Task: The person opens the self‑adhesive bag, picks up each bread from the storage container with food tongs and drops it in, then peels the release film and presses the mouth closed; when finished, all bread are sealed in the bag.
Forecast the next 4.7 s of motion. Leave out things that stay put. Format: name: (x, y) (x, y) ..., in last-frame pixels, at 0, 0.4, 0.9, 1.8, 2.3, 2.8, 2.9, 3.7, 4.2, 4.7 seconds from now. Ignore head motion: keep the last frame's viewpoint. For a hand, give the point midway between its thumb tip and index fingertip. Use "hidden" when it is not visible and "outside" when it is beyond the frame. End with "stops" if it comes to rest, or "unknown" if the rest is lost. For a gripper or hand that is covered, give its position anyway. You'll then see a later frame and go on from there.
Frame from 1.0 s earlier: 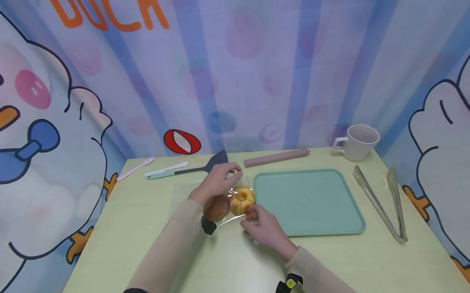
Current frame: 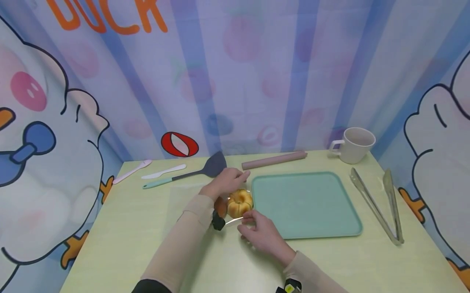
clear plastic bag with two breads: (223, 208) (221, 206) (222, 203) (235, 197) (231, 189) (229, 182) (228, 182) (229, 186) (224, 188) (226, 200)
left hand: (246, 176) (242, 172) (232, 165) (211, 159) (201, 160) (199, 160) (200, 161) (199, 162) (193, 163) (194, 172)
right hand: (240, 216) (242, 212) (246, 202) (256, 177) (251, 168) (248, 161) (248, 161) (250, 158) (248, 162) (247, 165)

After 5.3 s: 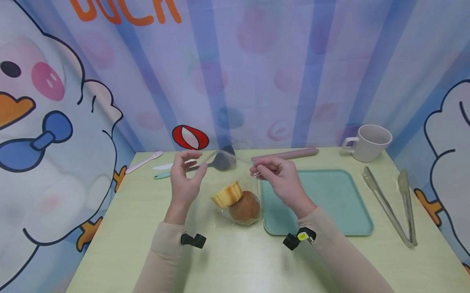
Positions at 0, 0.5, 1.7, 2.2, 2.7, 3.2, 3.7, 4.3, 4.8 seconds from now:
clear plastic bag with two breads: (236, 194) (241, 203) (242, 202) (243, 204) (243, 203) (243, 202) stops
left hand: (204, 157) (251, 173) (253, 167) (250, 169) (248, 166) (248, 168) (251, 167) (246, 169) (238, 165)
right hand: (253, 163) (253, 163) (257, 168) (261, 172) stops

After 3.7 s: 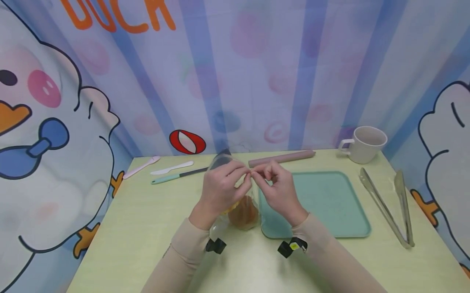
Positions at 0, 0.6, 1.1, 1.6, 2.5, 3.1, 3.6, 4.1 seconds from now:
thin clear release film strip: hidden hidden (245, 179) (239, 173) (227, 167) (197, 166) (182, 169) (178, 173)
left hand: (247, 171) (242, 173) (234, 169) (224, 166) (223, 166) (184, 162) (162, 165) (157, 173)
right hand: (259, 175) (257, 177) (259, 176) (251, 169) (257, 167) stops

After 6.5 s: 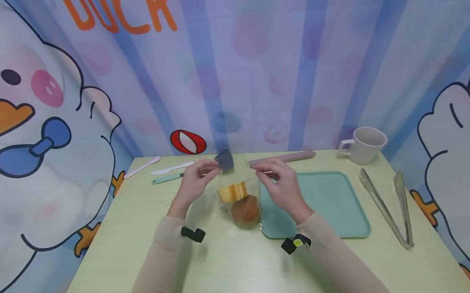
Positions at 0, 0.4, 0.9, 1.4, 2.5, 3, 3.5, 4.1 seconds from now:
clear plastic bag with two breads: (239, 197) (236, 198) (234, 192) (235, 188) (232, 191) (233, 191) (228, 195) (228, 193)
left hand: (220, 166) (210, 169) (202, 169) (204, 165) (206, 165) (202, 162) (199, 170) (202, 173)
right hand: (253, 169) (259, 163) (263, 160) (265, 159) (262, 165) (260, 159) (262, 167) (256, 169)

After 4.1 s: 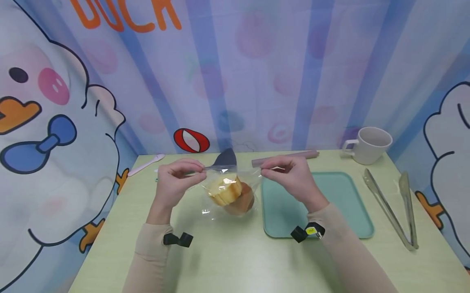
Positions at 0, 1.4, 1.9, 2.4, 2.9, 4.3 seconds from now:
clear plastic bag with two breads: (231, 192) (228, 201) (231, 207) (227, 205) (221, 203) (231, 202)
left hand: (205, 171) (207, 160) (219, 166) (207, 163) (196, 163) (210, 171)
right hand: (260, 168) (252, 159) (224, 172) (237, 175) (246, 172) (253, 170)

